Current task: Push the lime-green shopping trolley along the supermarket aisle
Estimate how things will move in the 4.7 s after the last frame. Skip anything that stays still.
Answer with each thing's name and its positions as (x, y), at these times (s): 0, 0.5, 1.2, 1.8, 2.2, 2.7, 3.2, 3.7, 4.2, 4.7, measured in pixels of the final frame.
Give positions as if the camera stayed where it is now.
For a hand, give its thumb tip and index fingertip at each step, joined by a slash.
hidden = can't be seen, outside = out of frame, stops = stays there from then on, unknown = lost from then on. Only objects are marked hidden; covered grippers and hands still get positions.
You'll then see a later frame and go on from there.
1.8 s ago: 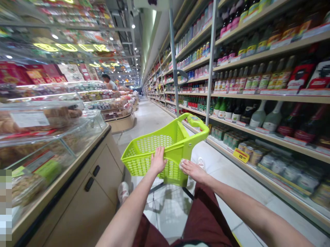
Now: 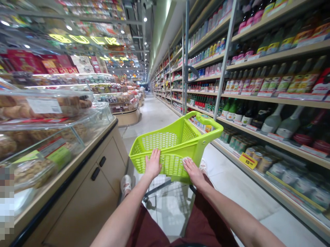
crumpled white wiping cloth: (186, 162) (175, 145) (164, 150) (155, 151) (163, 146) (142, 154) (135, 157) (143, 153) (152, 151) (160, 154)
left hand: (159, 164)/(160, 150) (160, 164)/(162, 151) (150, 165)/(150, 152) (141, 168)/(140, 155) (135, 169)/(134, 157) (134, 170)/(134, 158) (133, 183)/(131, 171) (137, 181)/(135, 170) (144, 180)/(142, 169) (151, 177)/(150, 165)
right hand: (189, 168)/(181, 162) (179, 153)/(172, 147) (169, 156)/(161, 150) (158, 155)/(153, 150) (166, 151)/(162, 145) (147, 160)/(140, 155) (140, 166)/(133, 163) (148, 161)/(141, 159) (157, 161)/(149, 157) (165, 163)/(158, 160)

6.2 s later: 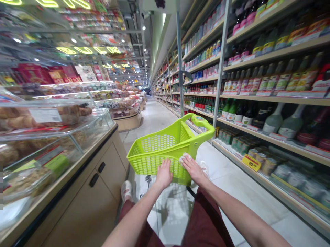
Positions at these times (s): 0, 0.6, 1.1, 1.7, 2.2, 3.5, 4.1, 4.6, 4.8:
lime-green shopping trolley: (170, 152) (170, 151) (169, 151) (171, 151) (170, 151) (166, 156) (166, 156) (162, 158) (164, 158)
crumpled white wiping cloth: (184, 159) (189, 160) (182, 145) (171, 156) (159, 151) (155, 166) (176, 152) (191, 140) (193, 141)
left hand: (170, 173)/(170, 161) (174, 174)/(175, 160) (172, 173)/(173, 159) (161, 175)/(161, 162) (156, 176)/(155, 163) (154, 168)/(155, 168) (170, 161)/(170, 156) (149, 168)/(150, 154) (150, 170)/(152, 156)
right hand: (188, 165)/(182, 161) (194, 165)/(187, 160) (186, 154)/(179, 148) (171, 161)/(166, 158) (161, 162)/(155, 158) (161, 162)/(157, 159) (185, 155)/(177, 145) (184, 146)/(177, 141) (185, 149)/(177, 143)

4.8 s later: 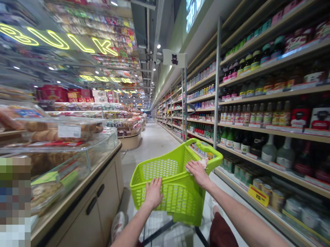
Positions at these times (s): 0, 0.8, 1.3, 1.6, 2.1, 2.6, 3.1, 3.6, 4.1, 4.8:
lime-green shopping trolley: (174, 180) (180, 177) (181, 176) (181, 175) (184, 175) (183, 175) (183, 176) (185, 177) (183, 176) (181, 174)
crumpled white wiping cloth: (201, 164) (189, 174) (182, 180) (177, 187) (160, 185) (172, 190) (177, 196) (165, 193) (170, 196) (164, 190)
left hand: (159, 194)/(161, 178) (154, 205)/(154, 188) (162, 209)/(162, 191) (166, 206)/(167, 191) (160, 184)/(159, 175) (170, 197)/(175, 189) (174, 204)/(181, 197) (164, 199)/(170, 190) (166, 203)/(175, 194) (165, 196)/(170, 187)
right hand: (194, 172)/(186, 166) (184, 183)/(177, 174) (180, 191)/(172, 180) (174, 198)/(167, 185) (168, 197)/(166, 180) (182, 200)/(178, 187) (182, 192)/(186, 186) (187, 193)/(191, 185) (186, 194)/(187, 184) (188, 202)/(183, 193)

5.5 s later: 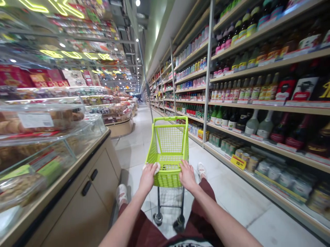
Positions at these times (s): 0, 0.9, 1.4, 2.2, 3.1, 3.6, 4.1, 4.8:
crumpled white wiping cloth: (153, 167) (162, 170) (155, 168) (161, 170) (163, 171) (164, 168) (168, 171) (177, 172)
left hand: (154, 172)/(159, 166) (165, 175)/(171, 167) (155, 177)/(161, 165) (164, 179)/(171, 168) (166, 178)/(167, 164) (162, 172)/(164, 163) (164, 169)/(164, 163) (158, 177)/(160, 168)
right hand: (183, 174)/(179, 164) (182, 176)/(179, 164) (181, 178)/(178, 166) (178, 177)/(174, 165) (169, 178)/(165, 165) (171, 172)/(166, 170) (175, 175)/(167, 166) (178, 174)/(172, 170)

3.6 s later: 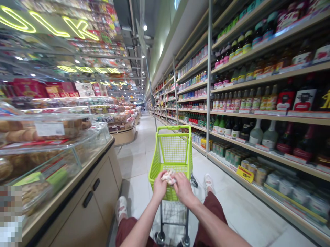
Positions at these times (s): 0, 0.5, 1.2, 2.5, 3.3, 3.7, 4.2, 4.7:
crumpled white wiping cloth: (169, 178) (172, 181) (181, 182) (178, 182) (174, 180) (163, 181) (157, 180) (171, 182)
left hand: (167, 182)/(169, 172) (169, 179)/(169, 173) (162, 188)/(165, 178) (177, 187)/(182, 180) (176, 186)/(180, 178) (166, 183)/(169, 177) (161, 185)/(165, 178) (181, 187)/(180, 176)
right hand: (175, 183)/(171, 179) (179, 186)/(171, 175) (183, 185)/(177, 181) (189, 185)/(187, 172) (188, 187)/(184, 173) (189, 188)/(184, 174) stops

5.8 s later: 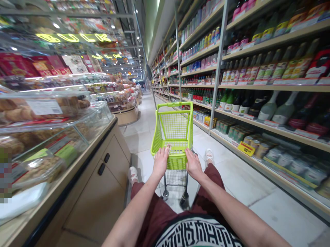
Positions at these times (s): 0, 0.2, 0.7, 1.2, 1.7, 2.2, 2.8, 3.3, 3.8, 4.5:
lime-green shopping trolley: (173, 136) (172, 136) (173, 136) (171, 136) (166, 135) (167, 135) (167, 135) (168, 134) (163, 136) (163, 136)
crumpled white wiping cloth: (164, 150) (173, 156) (160, 151) (161, 148) (168, 152) (167, 152) (161, 148) (159, 151) (169, 157) (163, 168)
left hand: (166, 158)/(169, 149) (180, 159)/(182, 150) (163, 157)/(165, 149) (162, 156)/(165, 148) (168, 159)/(173, 150) (168, 159)/(173, 151) (162, 155)/(164, 148) (157, 151)/(154, 144) (167, 165)/(170, 155) (164, 168)/(162, 163)
right hand: (190, 163)/(185, 150) (189, 162)/(185, 149) (190, 162)/(186, 148) (189, 158)/(186, 145) (187, 158)/(183, 145) (186, 157)/(183, 144) (185, 159)/(182, 146) (181, 159)/(178, 149) (169, 152)/(167, 154) (168, 166)/(166, 160)

